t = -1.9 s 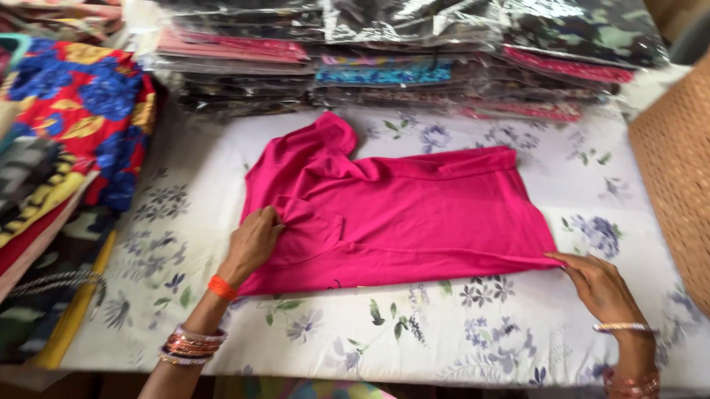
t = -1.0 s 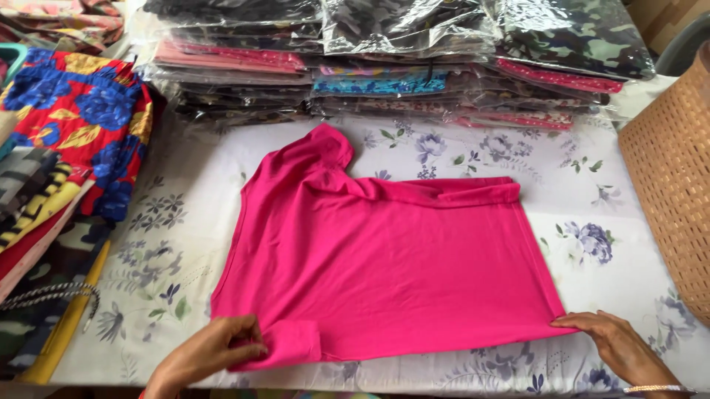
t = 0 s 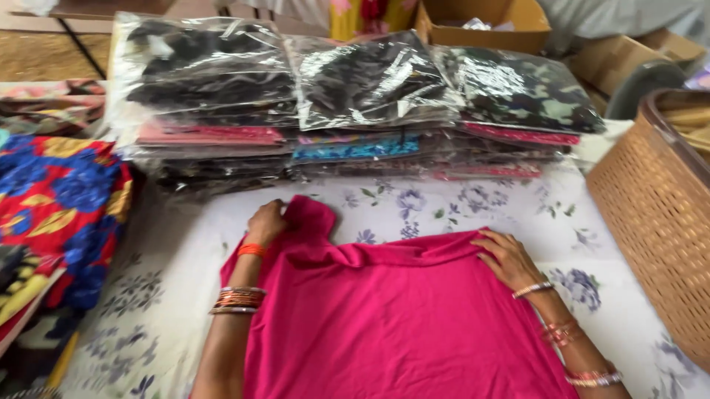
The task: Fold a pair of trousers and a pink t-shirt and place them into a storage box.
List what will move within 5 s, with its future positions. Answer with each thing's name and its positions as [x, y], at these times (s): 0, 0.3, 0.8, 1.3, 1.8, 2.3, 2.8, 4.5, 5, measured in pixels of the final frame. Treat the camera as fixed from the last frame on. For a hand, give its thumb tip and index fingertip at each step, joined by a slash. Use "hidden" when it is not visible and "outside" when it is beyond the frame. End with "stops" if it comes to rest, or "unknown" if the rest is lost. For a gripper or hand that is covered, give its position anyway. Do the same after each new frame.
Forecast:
pink t-shirt: [394, 327] [394, 331] [383, 303] [376, 291] [390, 301] [390, 304] [385, 305] [375, 303] [374, 305]
left hand: [294, 224]/[282, 203] [282, 207]/[274, 205] [259, 190]/[250, 186] [270, 194]/[258, 183] [262, 205]/[253, 186] [233, 226]/[229, 217] [208, 302]/[183, 317] unknown
right hand: [481, 256]/[475, 240] [483, 237]/[479, 231] [509, 190]/[509, 188] [489, 182]/[495, 179] [493, 191]/[502, 187] [515, 261]/[519, 232] [567, 341]/[574, 309] outside outside

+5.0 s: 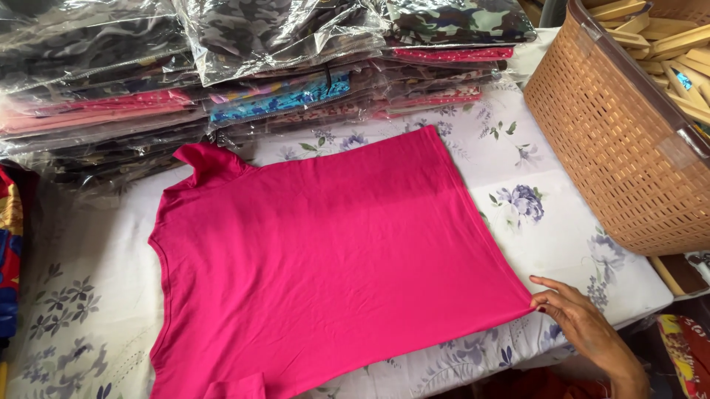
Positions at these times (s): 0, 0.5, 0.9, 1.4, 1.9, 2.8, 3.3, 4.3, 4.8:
right hand: [543, 308]/[536, 301] [515, 308]/[518, 294] [394, 310]/[389, 260] [438, 248]/[451, 212] [427, 204]/[433, 174] [410, 154]/[423, 129] [336, 202]/[333, 171] [387, 156]/[397, 128] [412, 169]/[425, 142]

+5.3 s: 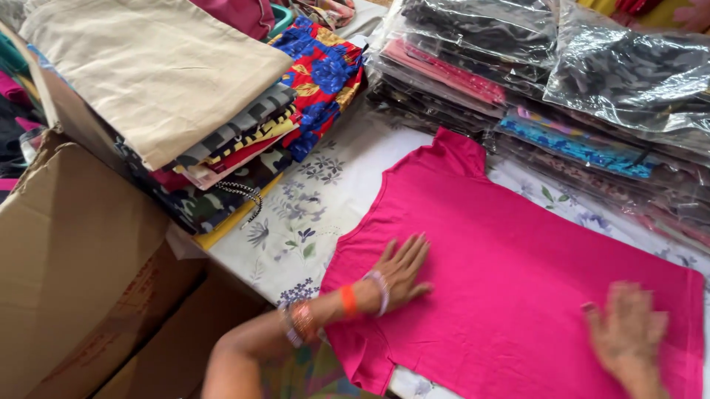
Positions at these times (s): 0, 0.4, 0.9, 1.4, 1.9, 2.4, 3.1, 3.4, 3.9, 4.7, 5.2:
left hand: [427, 278]/[421, 236] [326, 252]/[329, 222] [434, 337]/[455, 293] [354, 290]/[353, 243] [429, 316]/[446, 269] [429, 278]/[436, 232] [481, 305]/[501, 271] [480, 305]/[499, 271] [480, 304]/[498, 271] [483, 302]/[500, 268] [474, 241]/[493, 216]
right hand: [591, 309]/[627, 284] [613, 365]/[647, 348] [485, 374]/[514, 336] outside outside/[630, 389] [588, 389]/[645, 379] outside outside outside outside [558, 284]/[583, 261]

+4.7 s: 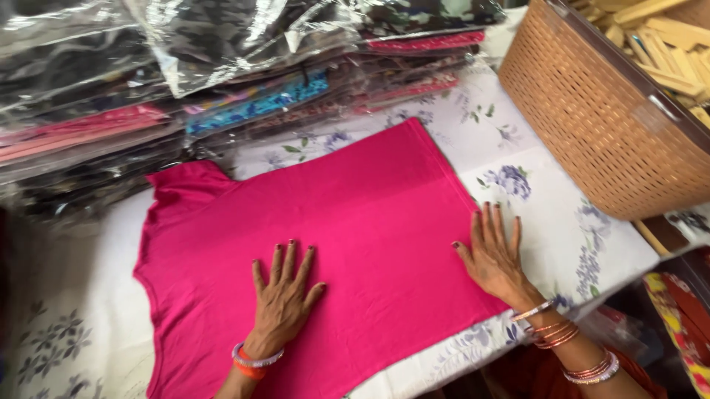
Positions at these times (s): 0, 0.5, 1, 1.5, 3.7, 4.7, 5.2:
pink t-shirt: [319, 266] [319, 266] [319, 266] [319, 266] [319, 266] [311, 262] [312, 254]
left hand: [323, 282]/[308, 244] [277, 240]/[268, 208] [188, 229]/[161, 211] [251, 318]/[212, 289] outside outside [112, 303]/[98, 291]
right hand: [452, 244]/[471, 209] [357, 206]/[355, 173] [407, 152]/[421, 126] [373, 255]/[370, 210] [423, 383]/[398, 344] unknown

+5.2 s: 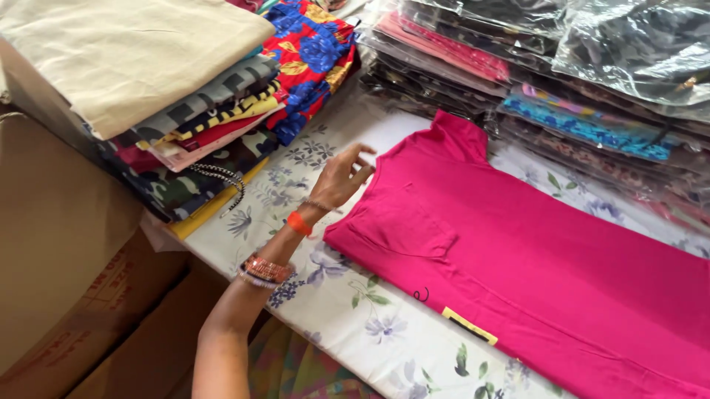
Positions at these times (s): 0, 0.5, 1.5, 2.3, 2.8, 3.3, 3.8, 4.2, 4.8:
pink t-shirt: [514, 269] [512, 265] [523, 271] [501, 309] [501, 308] [502, 306] [494, 298] [494, 298] [495, 291]
left hand: [374, 170]/[373, 157] [337, 244]/[334, 220] [333, 255]/[338, 229] [288, 290]/[302, 271] [408, 294]/[427, 257] [408, 268]/[401, 261] [405, 273]/[413, 242] [349, 318]/[368, 283] [342, 249]/[331, 242]

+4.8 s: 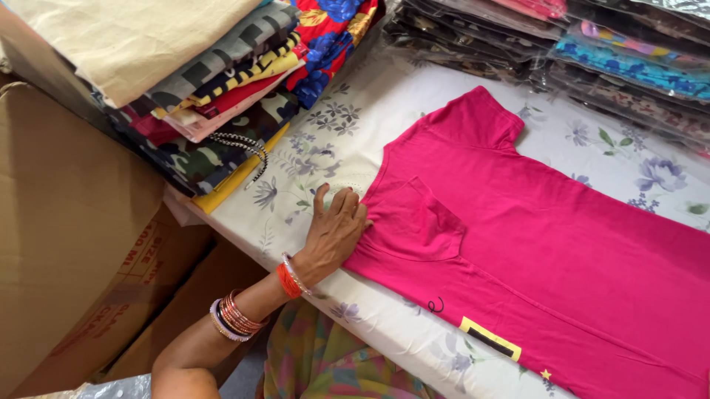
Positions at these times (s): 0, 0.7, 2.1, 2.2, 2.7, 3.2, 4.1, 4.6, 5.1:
pink t-shirt: [532, 264] [539, 277] [539, 277] [539, 277] [539, 277] [542, 276] [532, 297] [519, 295] [519, 295]
left hand: [370, 219]/[358, 212] [397, 294]/[416, 255] [400, 191]/[402, 171] [415, 217]/[425, 183] [427, 159]/[421, 121] [471, 127]/[459, 96] [415, 173]/[425, 164] [353, 206]/[366, 212] [398, 149]/[389, 136]
right hand: [636, 373]/[646, 346] outside outside outside outside outside outside outside outside

